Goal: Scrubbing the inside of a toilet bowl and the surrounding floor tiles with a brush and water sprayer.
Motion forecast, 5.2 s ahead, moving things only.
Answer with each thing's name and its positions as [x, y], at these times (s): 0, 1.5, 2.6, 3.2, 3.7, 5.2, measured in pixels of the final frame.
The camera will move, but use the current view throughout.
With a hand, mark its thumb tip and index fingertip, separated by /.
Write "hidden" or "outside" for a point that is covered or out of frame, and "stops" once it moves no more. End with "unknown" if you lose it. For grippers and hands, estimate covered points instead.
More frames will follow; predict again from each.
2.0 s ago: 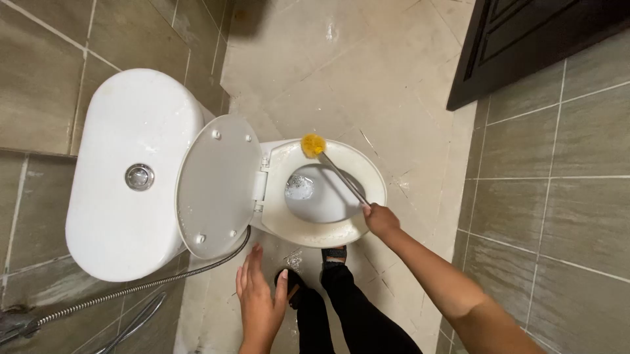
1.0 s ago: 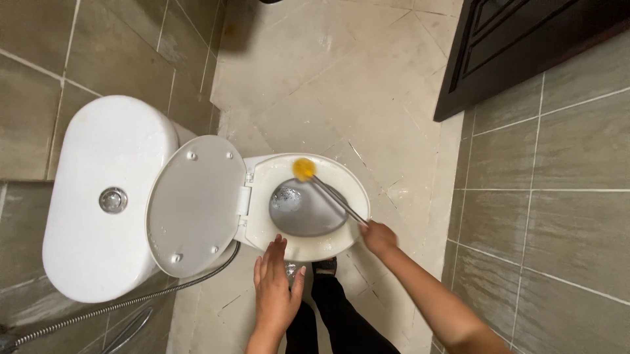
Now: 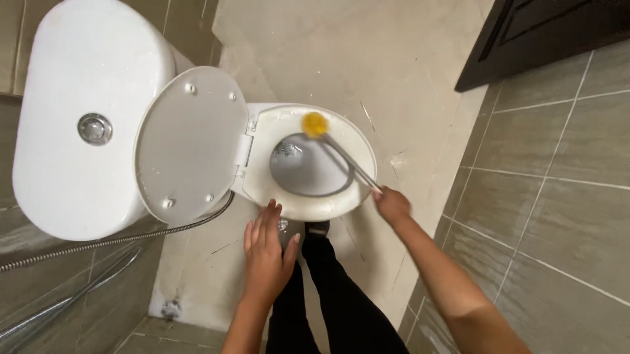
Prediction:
yellow toilet brush with metal handle: [348, 159] [395, 183] [372, 188] [345, 202] [315, 219] [285, 236]
left hand: [295, 236]/[277, 206] [311, 236]/[295, 207] [274, 242]/[267, 211] [272, 243]/[265, 214] [268, 245]/[260, 216] [209, 270]/[191, 248]
right hand: [373, 191]/[380, 196] [402, 206]/[402, 225] [370, 199]/[365, 214] [342, 212]/[332, 222] [313, 228]/[304, 237] [291, 239]/[292, 254]

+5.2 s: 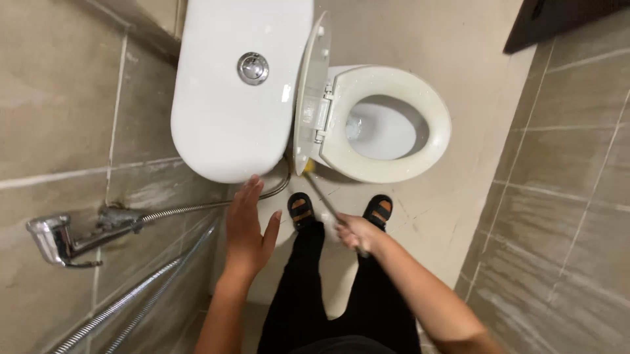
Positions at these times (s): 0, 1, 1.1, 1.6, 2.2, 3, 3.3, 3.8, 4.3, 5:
yellow toilet brush with metal handle: [332, 208] [342, 170] [356, 195] [380, 184] [356, 190] [353, 191] [350, 188] [347, 189] [352, 184] [347, 198]
chrome bidet sprayer with hose: [81, 239] [81, 239] [81, 239] [103, 137] [192, 121] [186, 158] [177, 154] [195, 143] [118, 136] [97, 185]
left hand: [276, 212]/[258, 184] [216, 147]/[195, 125] [194, 159]/[168, 146] [134, 137]/[134, 149] [220, 129]/[215, 139] [201, 164]/[198, 172] [198, 167]/[196, 168] [206, 151]/[202, 150] [127, 136]/[121, 133] [238, 136]/[215, 106]
right hand: [339, 213]/[342, 227] [347, 193]/[351, 211] [358, 212]/[359, 226] [384, 202]/[381, 217] [360, 209]/[358, 226] [357, 208]/[356, 224] [355, 207]/[355, 222] [352, 206]/[351, 221] [354, 201]/[352, 215] [349, 216]/[348, 235]

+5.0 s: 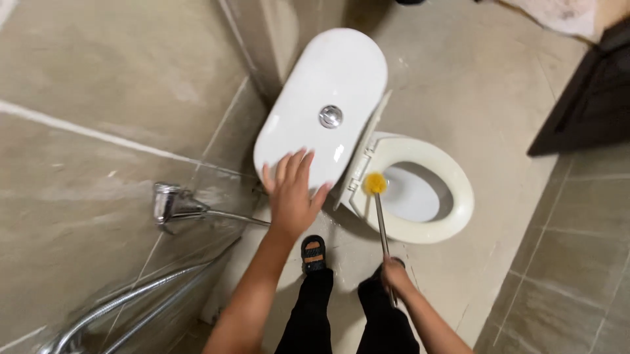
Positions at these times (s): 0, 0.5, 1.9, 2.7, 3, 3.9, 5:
yellow toilet brush with metal handle: [384, 236] [385, 228] [443, 178] [427, 157] [419, 161] [400, 192] [396, 168]
left hand: [328, 184]/[310, 154] [336, 135]/[331, 122] [381, 169]/[370, 154] [391, 184]/[383, 173] [390, 185]/[382, 174] [390, 187]/[382, 175] [399, 182]/[394, 170]
right hand: [386, 254]/[383, 272] [386, 245]/[384, 259] [453, 202]/[454, 199] [453, 178]/[448, 174] [448, 177]/[443, 176] [433, 205]/[416, 199] [414, 182]/[411, 184]

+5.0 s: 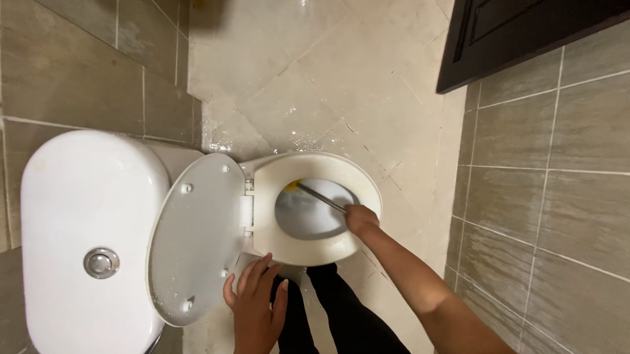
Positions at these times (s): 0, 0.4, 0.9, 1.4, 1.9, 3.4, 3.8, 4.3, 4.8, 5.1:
yellow toilet brush with metal handle: [324, 199] [343, 208] [375, 200] [380, 210] [335, 196] [322, 187] [357, 159] [361, 202] [327, 198] [361, 166]
left hand: [284, 285]/[278, 267] [284, 284]/[278, 267] [284, 278]/[275, 263] [286, 285]/[278, 270] [282, 290]/[275, 274] [291, 275]/[283, 261] [290, 272]/[283, 258] stops
right hand: [345, 214]/[345, 212] [357, 229]/[355, 225] [390, 222]/[389, 219] [394, 234]/[394, 232] [361, 204]/[360, 204] [348, 194]/[346, 192] [387, 170]/[387, 168] [392, 206]/[385, 202] [347, 213]/[348, 213] [394, 177]/[391, 167]

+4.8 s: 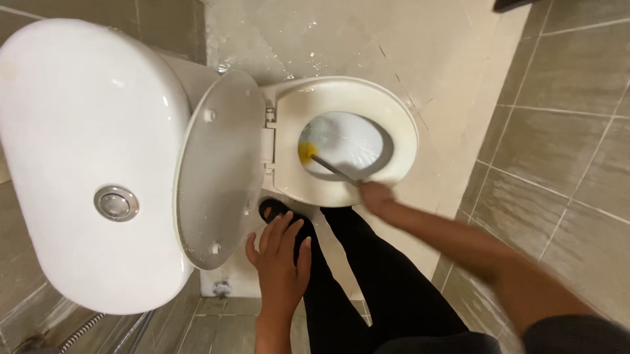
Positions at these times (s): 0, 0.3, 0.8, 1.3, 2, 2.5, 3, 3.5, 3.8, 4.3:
yellow toilet brush with metal handle: [341, 173] [387, 139] [371, 175] [345, 177] [360, 191] [367, 183] [395, 150] [364, 142] [347, 169] [328, 160]
right hand: [361, 192]/[361, 192] [423, 155]/[419, 144] [403, 182]/[401, 179] [370, 192]/[368, 187] [390, 199]/[387, 195] [402, 193]/[398, 183] [426, 166]/[423, 158] [389, 158]/[389, 157] [372, 179]/[374, 178] [354, 177]/[348, 165]

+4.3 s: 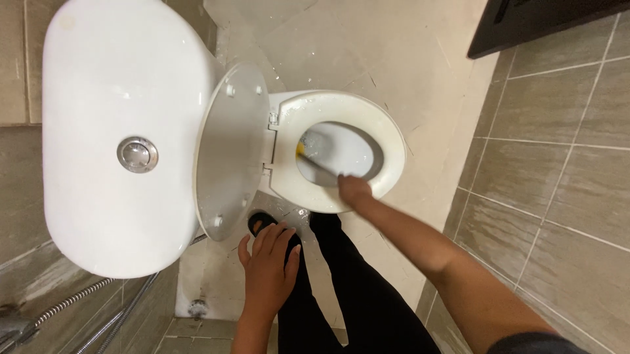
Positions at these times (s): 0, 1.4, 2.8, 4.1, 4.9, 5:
yellow toilet brush with metal handle: [325, 168] [338, 165] [330, 150] [324, 154] [315, 176] [318, 172]
left hand: [297, 245]/[290, 228] [291, 236]/[285, 222] [297, 232]/[292, 215] [296, 237]/[291, 222] [289, 241]/[282, 225] [289, 242]/[283, 228]
right hand: [350, 183]/[345, 173] [366, 168]/[363, 168] [351, 161]/[351, 162] [342, 168]/[343, 166] [346, 182]/[347, 178] [337, 189]/[338, 187]

